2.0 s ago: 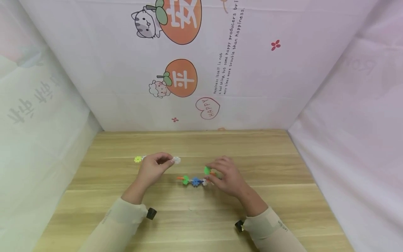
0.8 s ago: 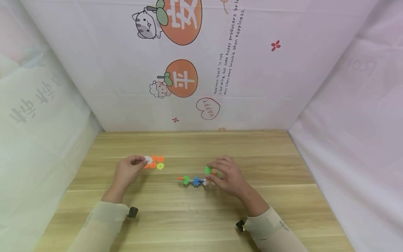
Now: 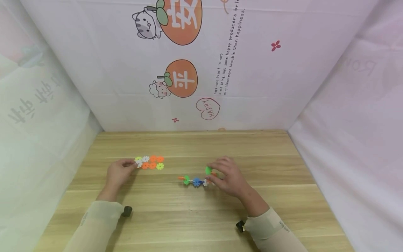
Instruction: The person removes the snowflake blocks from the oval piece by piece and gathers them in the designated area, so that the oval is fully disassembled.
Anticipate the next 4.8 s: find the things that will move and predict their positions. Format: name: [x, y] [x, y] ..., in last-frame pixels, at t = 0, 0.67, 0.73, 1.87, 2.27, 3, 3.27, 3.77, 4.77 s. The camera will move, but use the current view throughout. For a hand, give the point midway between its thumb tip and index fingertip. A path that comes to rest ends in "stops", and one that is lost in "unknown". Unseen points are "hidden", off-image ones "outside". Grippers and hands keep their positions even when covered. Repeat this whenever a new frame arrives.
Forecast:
left hand: [139, 163] [136, 165] [136, 165] [149, 163] [160, 162] [177, 166] [183, 168] [194, 172] [204, 176]

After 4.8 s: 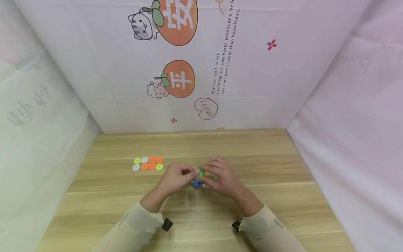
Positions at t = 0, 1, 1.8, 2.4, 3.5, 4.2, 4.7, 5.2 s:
green snowflake block: [200, 173] [197, 171] [196, 171] [195, 169] [176, 156] [165, 162] [161, 168] [160, 172]
left hand: [203, 175] [198, 173] [197, 172] [195, 171] [182, 157] [166, 162] [162, 168] [160, 172]
right hand: [202, 175] [205, 176] [206, 176] [204, 175] [213, 175] stops

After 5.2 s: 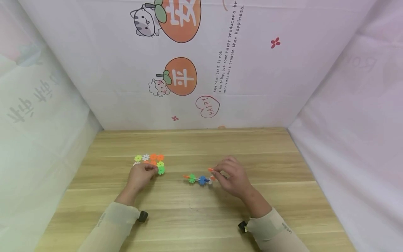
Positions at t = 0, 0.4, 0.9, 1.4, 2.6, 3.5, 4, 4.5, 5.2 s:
orange snowflake block: [212, 169] [212, 169] [211, 169] [210, 169] [208, 170] [204, 171] [202, 170] [201, 169] [188, 163]
left hand: [161, 170] [161, 170] [160, 171] [159, 170] [194, 170] [207, 173] [204, 171] [202, 171] [192, 165]
right hand: [216, 172] [216, 172] [216, 172] [215, 173] [212, 173] [211, 173] [209, 173] [208, 173] [213, 173]

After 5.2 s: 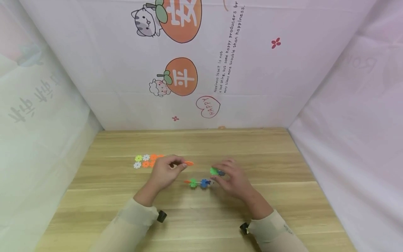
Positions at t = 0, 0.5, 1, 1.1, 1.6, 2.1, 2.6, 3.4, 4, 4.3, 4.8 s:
orange snowflake block: [189, 163] [177, 162] [167, 161] [166, 162] [158, 163] [153, 167] [152, 170] stops
left hand: [192, 166] [179, 164] [170, 163] [168, 163] [159, 165] [154, 168] [153, 169] [153, 170] [156, 167] [164, 164] [180, 166]

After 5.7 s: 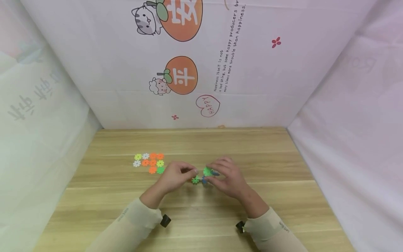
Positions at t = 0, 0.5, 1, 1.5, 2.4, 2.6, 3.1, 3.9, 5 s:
green snowflake block: [207, 172] [208, 173] [206, 172] [203, 171] [201, 170] [199, 171] [180, 161] [166, 162] [148, 166]
left hand: [202, 172] [208, 174] [207, 174] [204, 172] [201, 173] [197, 171] [182, 163] [167, 162] [148, 166]
right hand: [209, 174] [208, 174] [210, 174] [212, 174] [212, 175] [213, 175] [218, 172] stops

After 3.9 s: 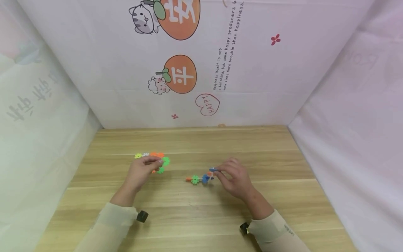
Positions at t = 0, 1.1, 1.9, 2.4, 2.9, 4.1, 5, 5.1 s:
green snowflake block: [166, 162] [147, 166] [144, 169] stops
left hand: [166, 162] [148, 166] [144, 169] [144, 169] [144, 168] [177, 162] [203, 170] [205, 171]
right hand: [218, 172] [217, 172] [216, 171] [215, 171] [215, 171] [213, 171] stops

